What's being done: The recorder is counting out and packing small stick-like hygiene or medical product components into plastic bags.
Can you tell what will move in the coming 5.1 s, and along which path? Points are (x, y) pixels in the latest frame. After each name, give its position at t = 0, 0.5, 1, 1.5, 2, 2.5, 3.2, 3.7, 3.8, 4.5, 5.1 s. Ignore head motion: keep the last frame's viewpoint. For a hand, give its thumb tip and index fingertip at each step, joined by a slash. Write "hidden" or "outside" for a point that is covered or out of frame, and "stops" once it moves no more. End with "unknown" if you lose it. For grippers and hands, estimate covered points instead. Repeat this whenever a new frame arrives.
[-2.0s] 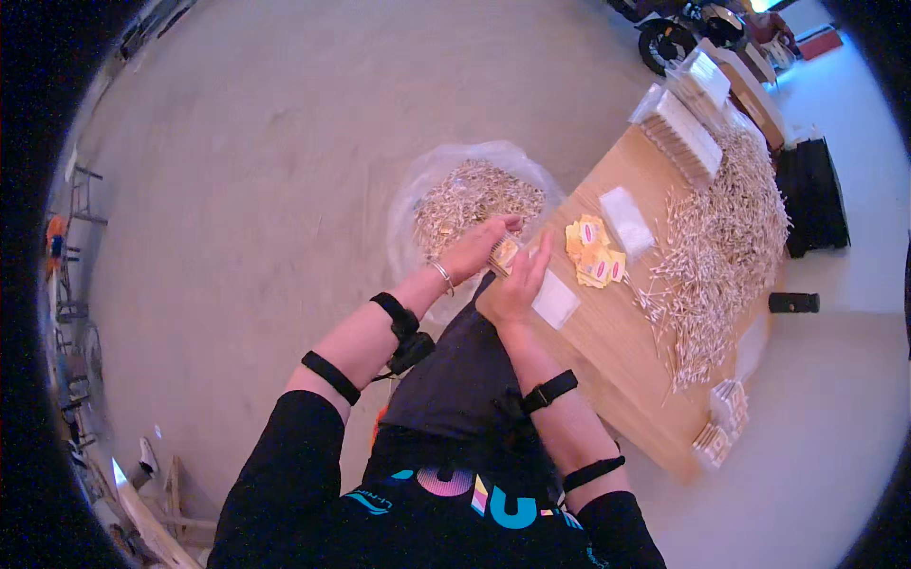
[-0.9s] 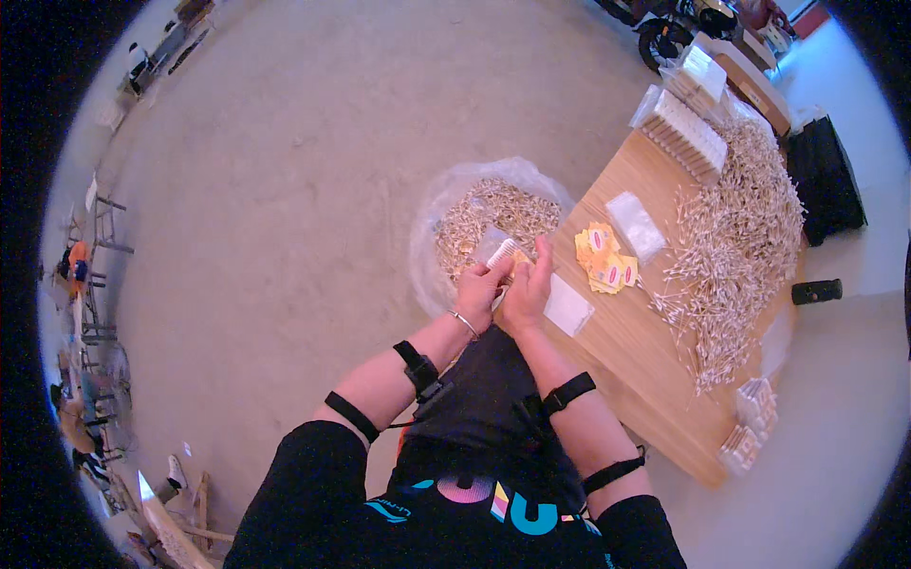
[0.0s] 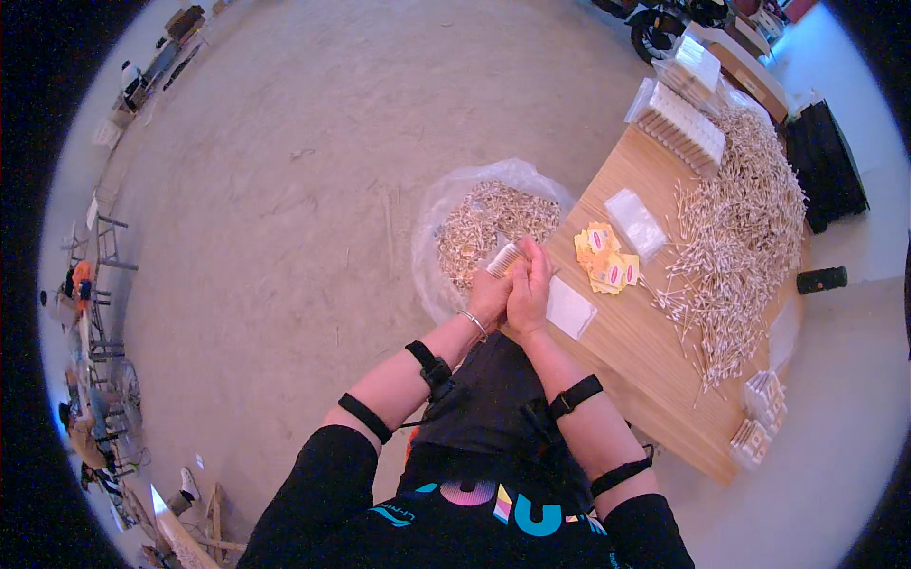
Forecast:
clear bag of cotton swabs with yellow label: (504, 260) (509, 260) (509, 263) (514, 265) (514, 258) (477, 240) (612, 331) (599, 412) (593, 416) (606, 379) (610, 389)
left hand: (526, 264)/(526, 260) (525, 264)/(525, 264) (516, 274)/(514, 273) (512, 245)/(516, 246) (523, 248)/(522, 261) (470, 217)/(469, 224) (613, 321)/(613, 327) (610, 419)/(616, 409) (610, 417)/(615, 410) (605, 402)/(614, 393) (605, 410)/(616, 402)
right hand: (520, 262)/(527, 240) (524, 261)/(534, 240) (522, 261)/(534, 240) (522, 267)/(541, 240) (516, 262)/(544, 238) (513, 242)/(543, 225) (629, 315)/(626, 304) (601, 382)/(602, 370) (597, 384)/(595, 376) (628, 392)/(636, 391) (629, 387)/(630, 382)

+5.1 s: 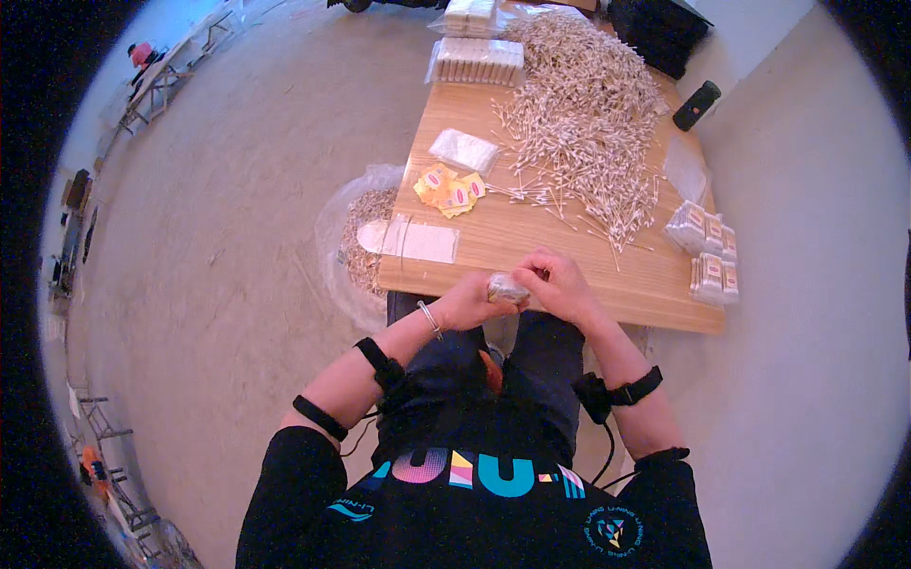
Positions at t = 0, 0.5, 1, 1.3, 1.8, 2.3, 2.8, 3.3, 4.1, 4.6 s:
clear bag of cotton swabs with yellow label: (505, 289) (502, 280) (504, 280) (503, 281) (505, 276) (508, 276) stops
left hand: (514, 312)/(523, 300) (515, 301)/(521, 287) (501, 270)/(498, 270) (501, 270)/(500, 271) (500, 280)/(501, 264) (503, 282)/(505, 264) (499, 275)/(498, 254) (499, 272)/(500, 265) (495, 266)/(494, 262) (500, 265)/(499, 256)

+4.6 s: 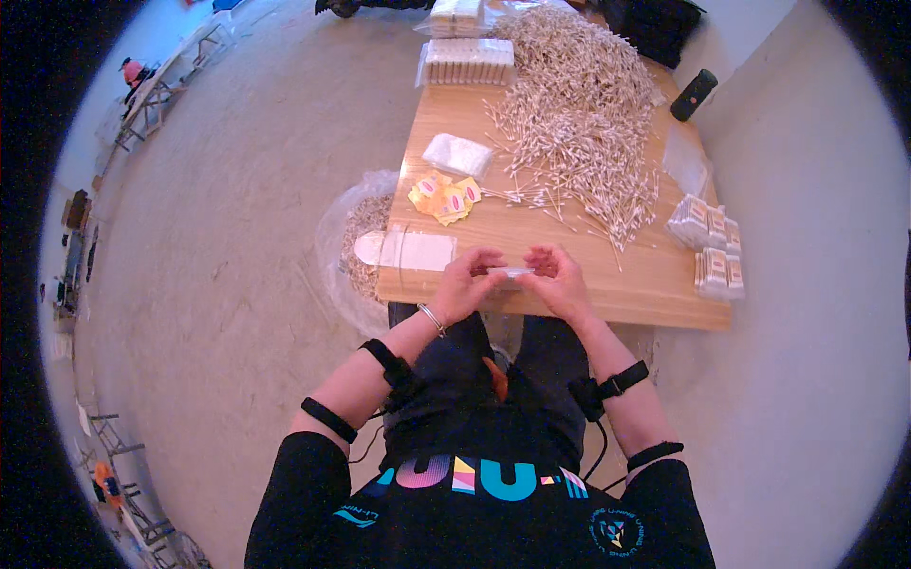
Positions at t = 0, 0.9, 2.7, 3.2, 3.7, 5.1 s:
clear bag of cotton swabs with yellow label: (511, 276) (509, 279) (517, 299) (525, 306) (682, 272) (682, 264)
left hand: (501, 271)/(499, 261) (501, 272)/(504, 270) (508, 256)/(506, 265) (504, 270)/(500, 268) (467, 262)/(467, 262) (488, 275)/(485, 271)
right hand: (520, 271)/(526, 267) (520, 274)/(521, 273) (522, 268)/(524, 271) (535, 281)/(536, 284) (674, 279)/(672, 284) (493, 173)/(489, 166)

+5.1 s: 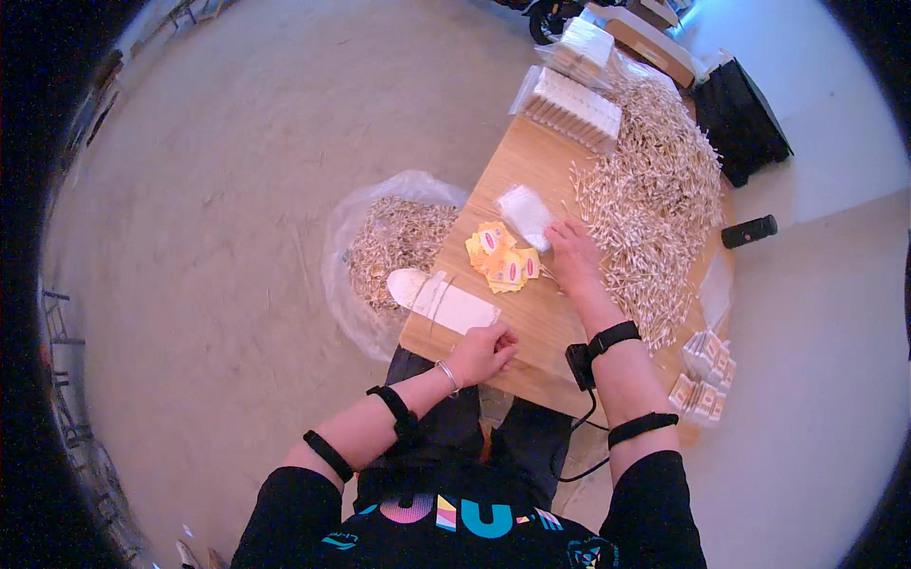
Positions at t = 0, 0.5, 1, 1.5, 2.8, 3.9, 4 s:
empty clear plastic bag: (528, 216) (549, 227) (493, 274) (431, 258) (371, 242) (393, 275) (392, 274)
left hand: (516, 349)/(514, 343) (518, 346)/(515, 341) (489, 291)/(485, 284) (426, 276)/(428, 277) (378, 268)/(371, 262) (418, 295)/(410, 293) (416, 293)/(408, 292)
right hand: (555, 243)/(553, 233) (585, 242)/(582, 235) (512, 275)/(511, 274) (442, 277)/(448, 276) (402, 256)/(410, 257) (430, 260)/(431, 258) (429, 260)/(430, 259)

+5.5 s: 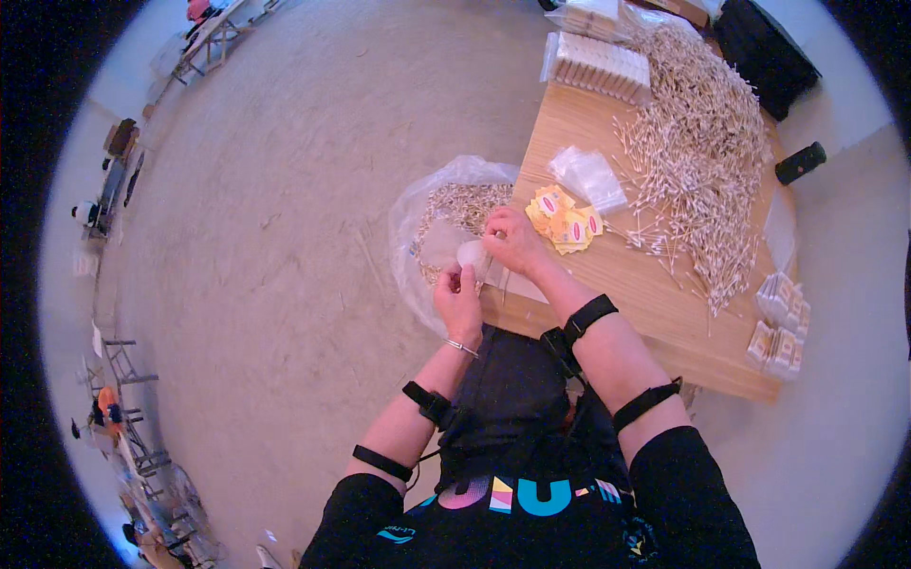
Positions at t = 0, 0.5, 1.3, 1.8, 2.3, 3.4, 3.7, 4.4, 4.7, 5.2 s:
empty clear plastic bag: (454, 246) (458, 246) (454, 256) (475, 256) stops
small bunch of cotton swabs: hidden hidden hidden hidden hidden (647, 272) (645, 272) (625, 278) (624, 284) (628, 291)
left hand: (472, 267)/(467, 267) (482, 272)/(467, 268) (467, 269)/(424, 259) (596, 296)/(610, 265) (613, 293)/(620, 265) (606, 285)/(615, 266) (611, 285)/(623, 270) (602, 292)/(615, 283) (606, 286)/(617, 274) (610, 287)/(616, 279)
right hand: (488, 240)/(493, 239) (488, 244)/(494, 243) (505, 240)/(504, 228) (637, 267)/(641, 261) (625, 156)/(639, 127) (666, 290)/(668, 265) (665, 293)/(666, 273) (644, 276)/(642, 270) (640, 288)/(637, 278) (665, 274)/(666, 263)

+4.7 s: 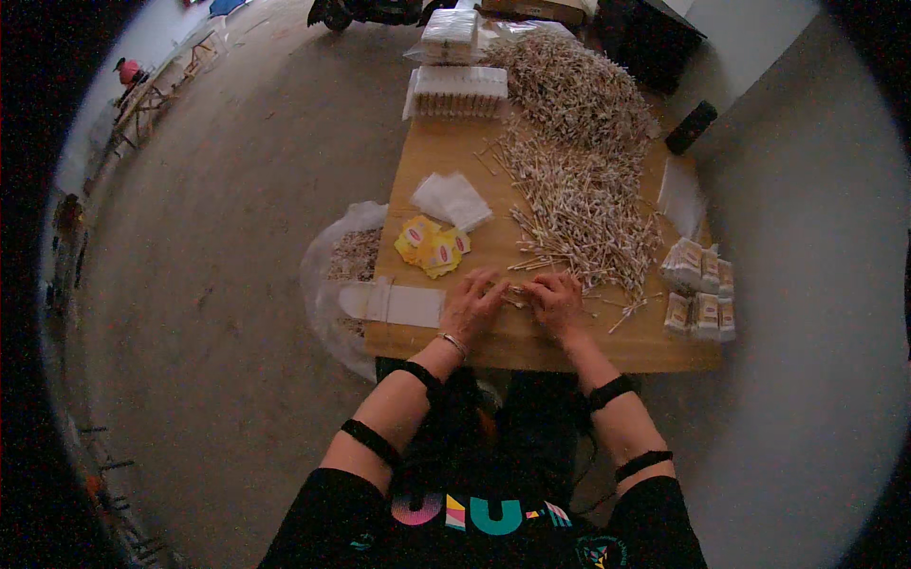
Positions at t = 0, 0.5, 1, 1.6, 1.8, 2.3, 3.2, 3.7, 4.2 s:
left hand: (497, 301)/(504, 286) (503, 301)/(508, 291) (504, 295)/(515, 274) (516, 296)/(526, 287) (515, 299)/(523, 290) (520, 293)/(527, 274) (507, 297)/(514, 283) (506, 295)/(514, 270) (509, 294)/(513, 274)
right hand: (535, 294)/(529, 285) (559, 274)/(557, 263) (530, 288)/(528, 280) (540, 276)/(539, 262) (554, 281)/(554, 266) (544, 287)/(546, 268) (571, 277)/(573, 273) (559, 271)/(555, 258) (560, 282)/(559, 275)

